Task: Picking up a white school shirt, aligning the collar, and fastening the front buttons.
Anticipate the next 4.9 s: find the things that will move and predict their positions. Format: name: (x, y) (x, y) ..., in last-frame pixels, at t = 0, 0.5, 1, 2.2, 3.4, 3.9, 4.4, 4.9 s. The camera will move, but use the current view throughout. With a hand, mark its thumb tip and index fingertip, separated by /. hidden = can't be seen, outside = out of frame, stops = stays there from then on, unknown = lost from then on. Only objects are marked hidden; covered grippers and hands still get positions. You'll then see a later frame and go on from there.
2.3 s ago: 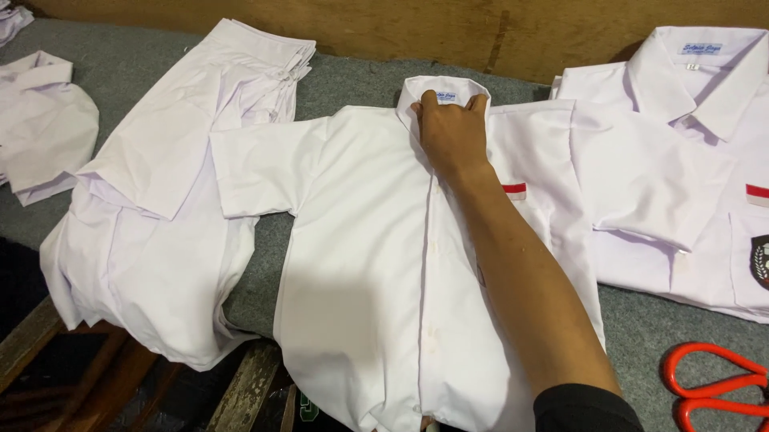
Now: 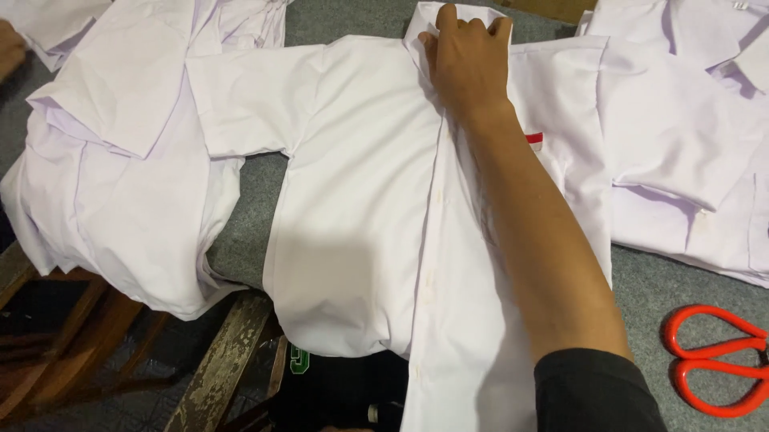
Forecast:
right hand: (431, 34)/(448, 30) (560, 167)/(616, 203) (584, 201)/(618, 234) (586, 124)/(632, 180) (487, 406)/(502, 404) (434, 386)/(443, 370) outside (547, 397)/(528, 398)

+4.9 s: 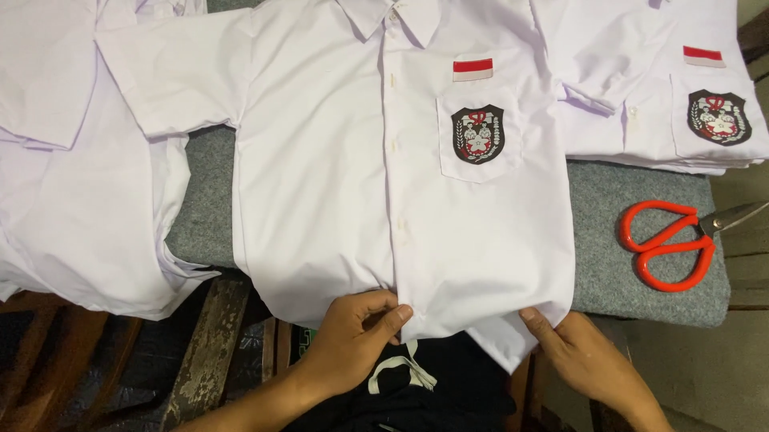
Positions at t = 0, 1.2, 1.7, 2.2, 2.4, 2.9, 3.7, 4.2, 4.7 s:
left hand: (408, 310)/(399, 338) (400, 400)/(464, 376) (387, 310)/(386, 290) (383, 300)/(386, 293) (383, 293)/(395, 286) (381, 317)/(385, 291) (362, 351)/(359, 338) (393, 394)/(388, 368) (391, 400)/(402, 377)
right hand: (527, 312)/(510, 320) (452, 348)/(460, 350) (542, 311)/(530, 327) (583, 311)/(565, 320) (585, 312)/(565, 327) (577, 307)/(557, 320) (528, 327)/(520, 341) (459, 355)/(466, 364) (379, 394)/(376, 363)

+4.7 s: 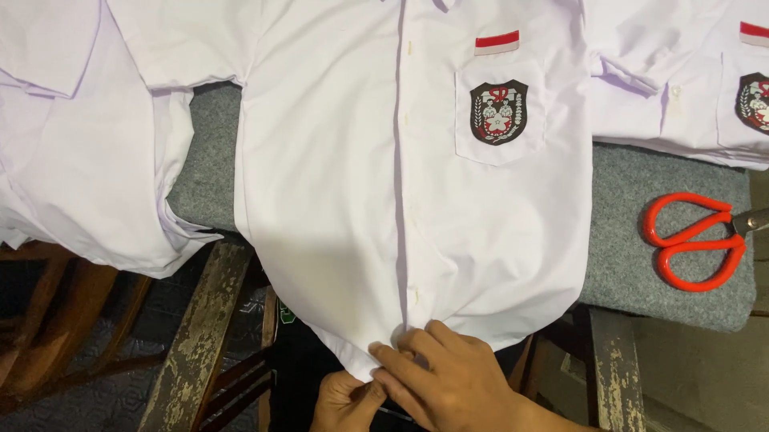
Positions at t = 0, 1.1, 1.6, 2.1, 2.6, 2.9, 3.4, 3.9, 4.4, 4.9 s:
white short-sleeved school shirt: (408, 130) (405, 129) (406, 139) (410, 112) (416, 116) (418, 113) (419, 110) (419, 109) (424, 106) (424, 106)
left hand: (389, 378)/(402, 357) (365, 85)/(385, 62) outside outside (401, 38)/(412, 23) (406, 35)/(413, 28) (410, 24)/(421, 30) (409, 23)/(418, 28) (413, 20)/(416, 5) (416, 22)/(412, 0)
right hand: (377, 372)/(376, 342) (517, 159)/(522, 160) outside outside/(456, 12) (428, 28)/(433, 43) (423, 33)/(431, 42) (442, 15)/(459, 23) (429, 16)/(431, 26) (432, 27)/(433, 25) (433, 40)/(429, 23)

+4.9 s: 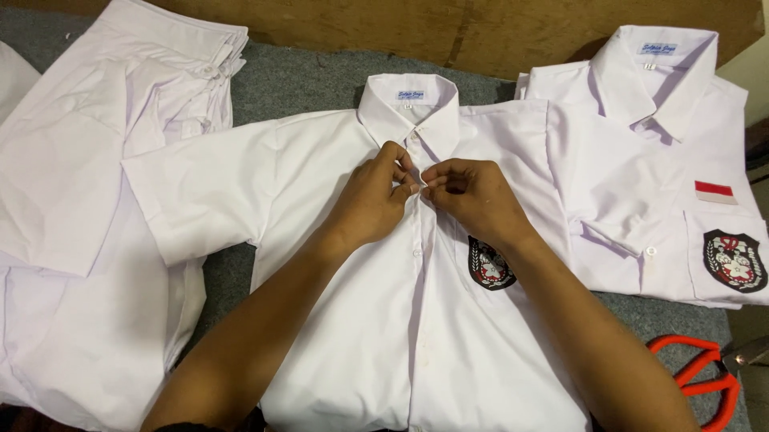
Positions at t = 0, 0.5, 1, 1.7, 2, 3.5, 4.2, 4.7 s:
left hand: (414, 189)/(410, 172) (409, 189)/(409, 174) (405, 185)/(404, 174) (406, 187)/(398, 158) (405, 188)/(397, 158) (405, 191)/(387, 142) (409, 190)/(395, 149) (409, 191)/(395, 155)
right hand: (429, 198)/(424, 182) (429, 201)/(419, 181) (418, 204)/(417, 179) (424, 203)/(426, 195) (421, 204)/(423, 195) stops

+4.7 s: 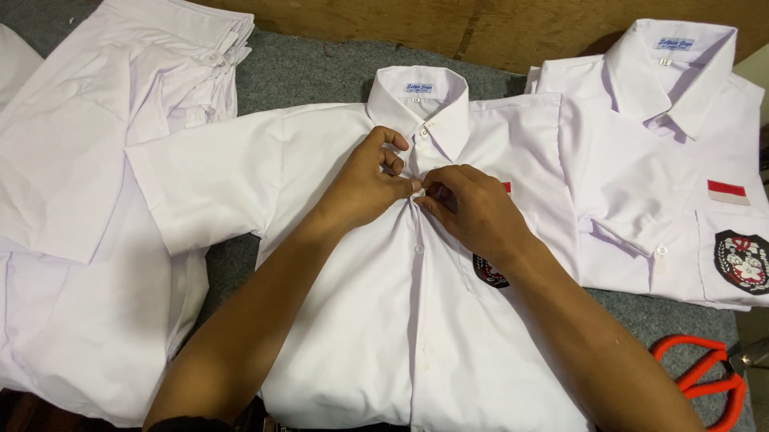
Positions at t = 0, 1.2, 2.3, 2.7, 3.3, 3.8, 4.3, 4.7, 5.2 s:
left hand: (416, 185)/(402, 148) (420, 191)/(416, 182) (421, 199)/(426, 185) (420, 196)/(421, 169) (414, 190)/(422, 192) (418, 190)/(421, 189) (414, 191)/(423, 184) (421, 193)/(426, 189) (420, 196)/(425, 189)
right hand: (422, 199)/(426, 183) (430, 203)/(425, 180) (433, 196)/(432, 184) stops

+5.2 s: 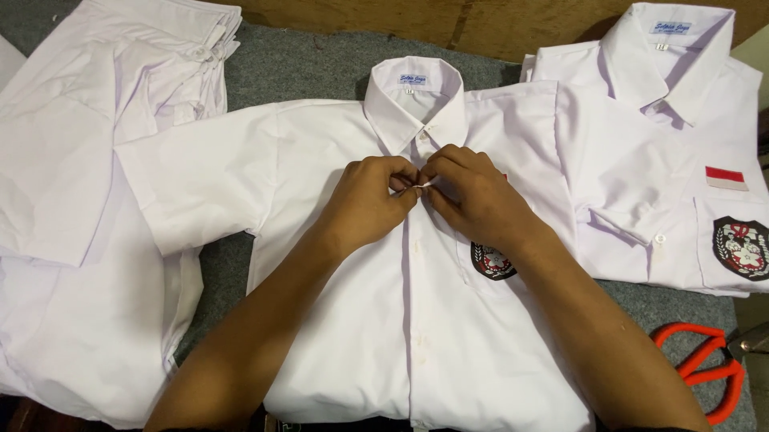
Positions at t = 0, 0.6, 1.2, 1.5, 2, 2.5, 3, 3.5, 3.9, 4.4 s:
left hand: (416, 191)/(420, 184) (408, 181)/(419, 177) (420, 188)/(423, 182) (414, 184)/(419, 184) (408, 180)/(420, 182) (399, 174)/(412, 137) (463, 112)/(439, 98) (423, 75)/(412, 79) (464, 102)/(435, 107) (443, 74)/(439, 34)
right hand: (428, 189)/(426, 183) (427, 187)/(428, 183) (427, 184)/(430, 177) (424, 185)/(424, 175) (426, 186)/(430, 182) (464, 171)/(439, 162) (617, 103)/(637, 105) (662, 91)/(659, 102) (624, 112)/(667, 90) (450, 167)/(452, 166)

